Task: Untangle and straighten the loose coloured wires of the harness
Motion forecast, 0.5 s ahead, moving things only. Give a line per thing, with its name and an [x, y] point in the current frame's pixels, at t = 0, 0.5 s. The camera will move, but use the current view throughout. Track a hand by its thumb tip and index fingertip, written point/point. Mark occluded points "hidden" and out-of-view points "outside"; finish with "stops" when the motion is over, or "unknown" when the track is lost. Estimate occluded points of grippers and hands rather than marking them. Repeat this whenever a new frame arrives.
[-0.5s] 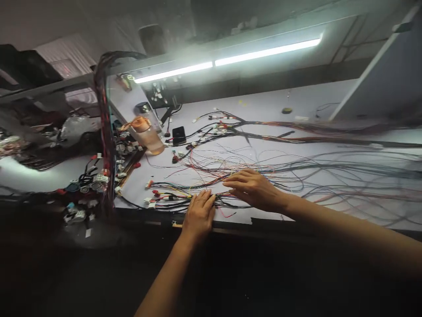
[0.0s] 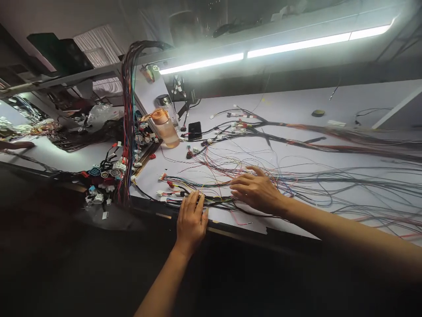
right hand: [234, 193]/[231, 192] [212, 186]/[212, 186]

